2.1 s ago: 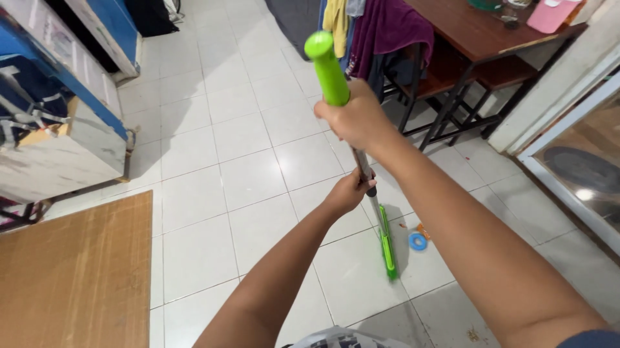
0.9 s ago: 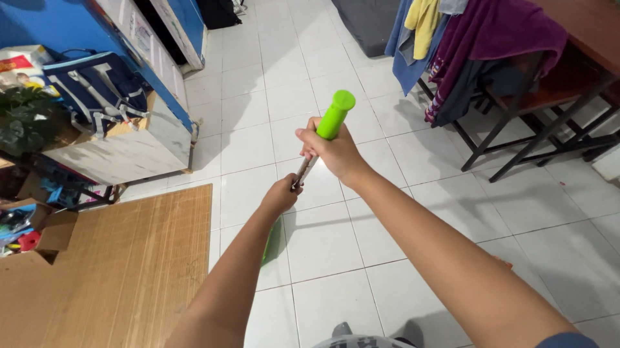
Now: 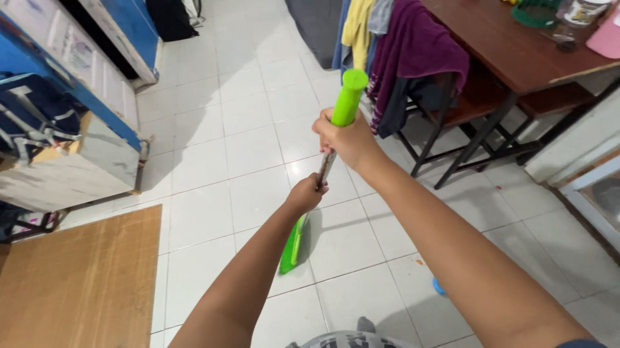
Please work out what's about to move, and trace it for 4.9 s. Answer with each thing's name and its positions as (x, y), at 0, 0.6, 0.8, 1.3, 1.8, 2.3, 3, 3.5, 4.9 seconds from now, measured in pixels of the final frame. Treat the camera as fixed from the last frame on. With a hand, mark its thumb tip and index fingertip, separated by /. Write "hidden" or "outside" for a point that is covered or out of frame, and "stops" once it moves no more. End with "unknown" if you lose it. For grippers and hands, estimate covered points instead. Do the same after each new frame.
green broom with metal handle: (318, 189) (425, 198) (437, 200) (456, 200) (401, 170) (293, 154) (289, 151) (376, 131) (377, 111)
blue plastic ring: (439, 286) (439, 286) (439, 286) (487, 295) hidden hidden (514, 258) stops
orange wrapper: (451, 274) (451, 274) (451, 274) (490, 280) hidden hidden (512, 237) stops
left hand: (326, 188)/(322, 185) (425, 192)/(420, 188) (435, 193)/(430, 188) (454, 195)/(450, 190) (402, 164)/(400, 159) (306, 154)/(305, 151) (298, 163)/(294, 160) (382, 143)/(379, 140) (377, 124)/(377, 121)
right hand: (315, 126)/(327, 138) (410, 116)/(417, 127) (423, 118)/(434, 131) (433, 109)/(441, 122) (387, 55)/(395, 68) (283, 49)/(297, 61) (295, 108)/(302, 118) (384, 61)/(390, 69) outside

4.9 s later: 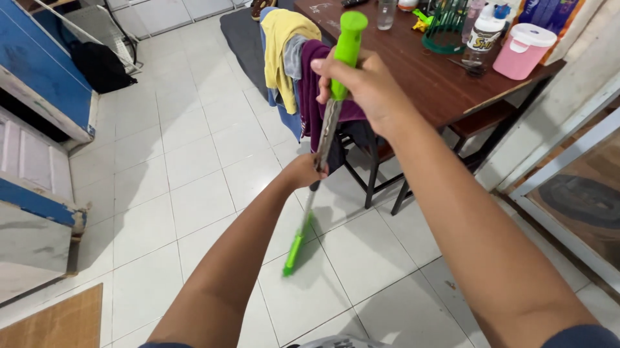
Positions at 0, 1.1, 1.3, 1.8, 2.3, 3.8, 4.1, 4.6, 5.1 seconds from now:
green broom with metal handle: (316, 182) (369, 161) (402, 174) (458, 186) (465, 179) outside outside outside outside
left hand: (325, 177)/(325, 172) (388, 163)/(378, 159) (420, 165)/(406, 166) (474, 173)/(457, 174) (491, 146)/(495, 142) outside outside unknown
right hand: (318, 64)/(325, 77) (400, 92)/(399, 101) (439, 76)/(440, 85) (482, 75)/(491, 81) (483, 58)/(494, 70) outside outside outside outside

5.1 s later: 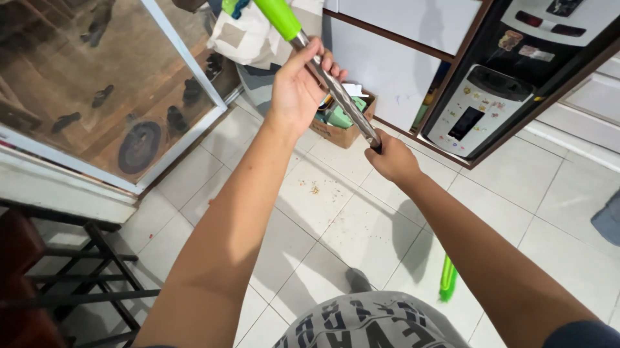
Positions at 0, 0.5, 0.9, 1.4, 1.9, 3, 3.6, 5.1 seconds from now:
green broom with metal handle: (376, 146) (415, 152) (410, 161) (361, 156) (278, 152) (385, 171) (405, 194) (242, 125)
left hand: (311, 44)/(317, 51) (376, 80)/(377, 85) (379, 105)/(378, 107) (319, 101)/(315, 116) (226, 87)/(222, 105) (347, 118)/(333, 133) (389, 141)/(370, 153) (142, 35)/(135, 56)
right hand: (368, 153)/(372, 142) (407, 160)/(411, 152) (404, 171)/(407, 167) (355, 167)/(358, 162) (276, 162)/(278, 157) (385, 185)/(385, 177) (403, 208)/(406, 201) (244, 135)/(245, 128)

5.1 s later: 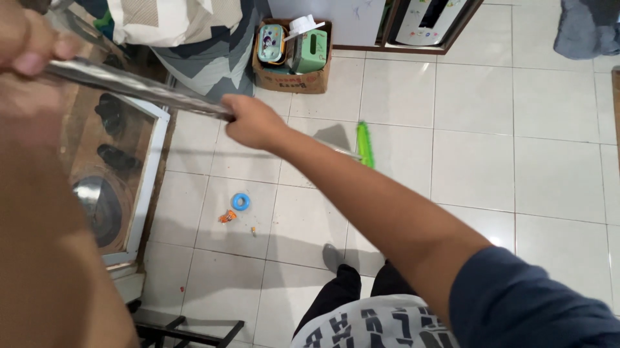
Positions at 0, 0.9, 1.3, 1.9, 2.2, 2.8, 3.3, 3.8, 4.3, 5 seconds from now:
green broom with metal handle: (232, 114) (449, 64) (449, 61) (370, 53) (335, 61) (265, 100) (240, 97) (362, 83) (379, 105) (279, 111)
left hand: (2, 36)/(14, 82) (414, 20)/(396, 40) (445, 33)/(421, 47) (350, 33)/(337, 44) (312, 43)/(302, 58) (194, 77)/(189, 86) (110, 70)/(102, 93) (303, 56)/(297, 66) (331, 66)/(313, 78) (180, 53)/(163, 73)
right hand: (232, 126)/(227, 116) (440, 84)/(431, 78) (438, 81)/(431, 78) (363, 73)/(358, 70) (331, 83)/(327, 78) (270, 116)/(261, 112) (247, 116)/(237, 111) (361, 100)/(355, 97) (377, 122)/(370, 117) (278, 128)/(271, 119)

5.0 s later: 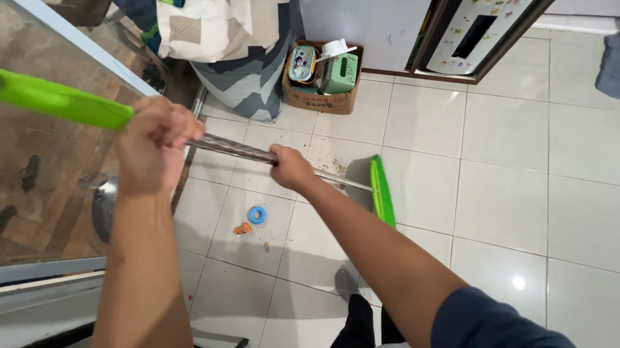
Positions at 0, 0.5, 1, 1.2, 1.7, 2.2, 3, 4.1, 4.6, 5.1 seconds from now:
green broom with metal handle: (274, 159) (205, 164) (186, 158) (254, 155) (375, 170) (408, 206) (372, 237) (169, 220) (190, 221) (231, 225)
left hand: (170, 117)/(151, 135) (49, 119)/(22, 150) outside (86, 112)/(96, 140) (322, 145)/(302, 155) (364, 175)/(343, 184) (318, 203)/(298, 215) outside outside (183, 167)/(166, 199)
right hand: (278, 168)/(271, 159) (211, 174)/(203, 165) (194, 173)/(186, 163) (264, 165)/(257, 157) (373, 177)/(369, 172) (401, 209)/(396, 206) (365, 239)/(360, 230) (183, 213)/(176, 200) (190, 221)/(194, 210) (227, 222)/(236, 211)

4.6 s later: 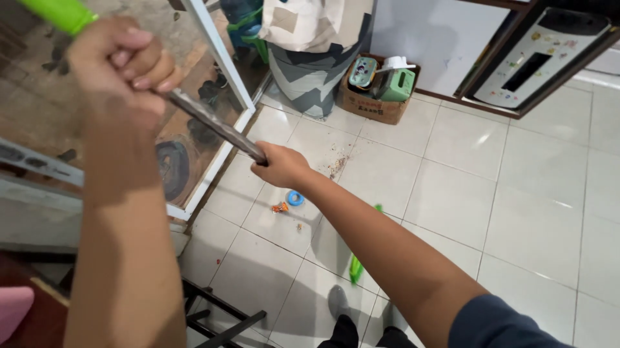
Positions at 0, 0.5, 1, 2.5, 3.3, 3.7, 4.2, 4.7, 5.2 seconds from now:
green broom with metal handle: (263, 159) (290, 174) (291, 186) (235, 176) (233, 182) (242, 168) (272, 134) (348, 94) (380, 71)
left hand: (131, 33)/(110, 65) (277, 103)/(258, 127) (276, 119)/(255, 140) (207, 115)/(191, 137) (213, 133)/(194, 151) (234, 127)/(224, 143) (250, 62)/(241, 85) (323, 31)/(314, 50) (362, 22)/(352, 34)
right hand: (253, 168)/(257, 161) (281, 179)/(290, 171) (283, 191)/(293, 186) (224, 180)/(235, 175) (227, 187)/(230, 181) (233, 170)/(236, 161) (256, 140)/(267, 133) (335, 106)/(344, 100) (369, 89)/(372, 84)

